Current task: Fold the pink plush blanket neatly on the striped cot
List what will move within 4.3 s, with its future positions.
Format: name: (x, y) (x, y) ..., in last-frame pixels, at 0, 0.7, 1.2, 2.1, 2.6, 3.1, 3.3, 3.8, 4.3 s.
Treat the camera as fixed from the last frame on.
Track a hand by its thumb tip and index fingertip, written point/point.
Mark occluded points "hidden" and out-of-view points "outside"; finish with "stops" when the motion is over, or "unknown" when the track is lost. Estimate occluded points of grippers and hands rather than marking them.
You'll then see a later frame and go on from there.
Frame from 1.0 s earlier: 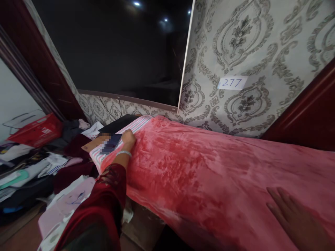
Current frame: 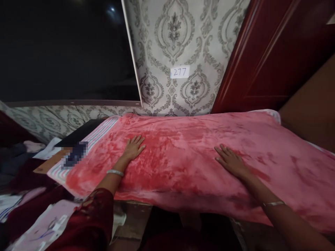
pink plush blanket: (186, 157) (190, 157) (194, 154) (197, 156) (197, 157) (196, 157) (194, 157) (193, 159) (189, 155)
left hand: (144, 146)/(144, 139) (151, 140)/(149, 135) (171, 146)/(170, 137) (174, 149)/(172, 140) (172, 149)/(172, 143) (168, 148)/(170, 148) (168, 148)/(170, 149) (169, 149)/(170, 150) (173, 149)/(173, 149)
right hand: (219, 156)/(216, 148) (251, 161)/(252, 154) (286, 166)/(286, 159) (221, 152)/(219, 143) (222, 153)/(221, 145) (223, 153)/(220, 146) (223, 153)/(220, 147) (205, 147)/(201, 147) (195, 149)/(193, 150)

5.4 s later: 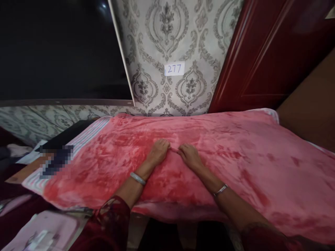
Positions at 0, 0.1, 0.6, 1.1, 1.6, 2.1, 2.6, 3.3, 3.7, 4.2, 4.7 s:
pink plush blanket: (186, 164) (187, 162) (188, 159) (186, 159) (184, 158) stops
left hand: (170, 146)/(169, 149) (170, 147)/(170, 150) (140, 152)/(142, 153) (95, 149)/(95, 148) (96, 143)/(97, 139) (90, 143)/(93, 141) (88, 139)/(90, 140) (94, 143)/(96, 143) (102, 138)/(105, 137) (174, 147)/(175, 150) (169, 142)/(170, 145)
right hand: (178, 151)/(178, 152) (179, 151)/(180, 154) (179, 152)/(181, 156) (178, 152)/(180, 155) (178, 153)/(180, 155) (181, 151)/(182, 152) (184, 149)/(184, 151) (184, 150)/(184, 153) (183, 150)/(183, 153) (182, 146)/(179, 148) (232, 146)/(227, 144)

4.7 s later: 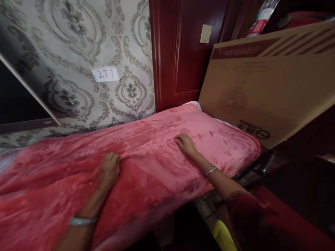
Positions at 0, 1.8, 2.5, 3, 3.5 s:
pink plush blanket: (139, 167) (145, 164) (143, 163) (146, 159) (143, 165)
right hand: (176, 141)/(172, 140) (235, 116)/(234, 112) (235, 117)/(233, 116) (233, 120)/(230, 119) (237, 126)/(232, 125)

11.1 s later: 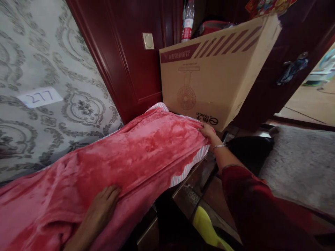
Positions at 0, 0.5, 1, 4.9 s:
pink plush blanket: (118, 174) (116, 172) (115, 173) (114, 193)
left hand: (112, 198)/(120, 191) (124, 196)/(125, 189) (117, 195)/(124, 189) outside
right hand: (197, 129)/(196, 127) (197, 131)/(201, 132) (209, 134)/(212, 138) (160, 189)/(162, 187)

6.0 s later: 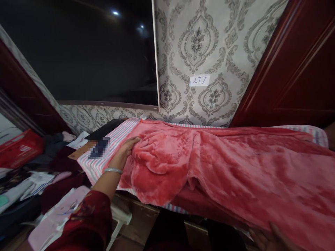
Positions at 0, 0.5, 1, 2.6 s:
pink plush blanket: (215, 167) (208, 171) (202, 166) (188, 154)
left hand: (142, 139)/(140, 137) (133, 128)/(134, 125) (126, 111)/(129, 106) (122, 106)/(123, 107)

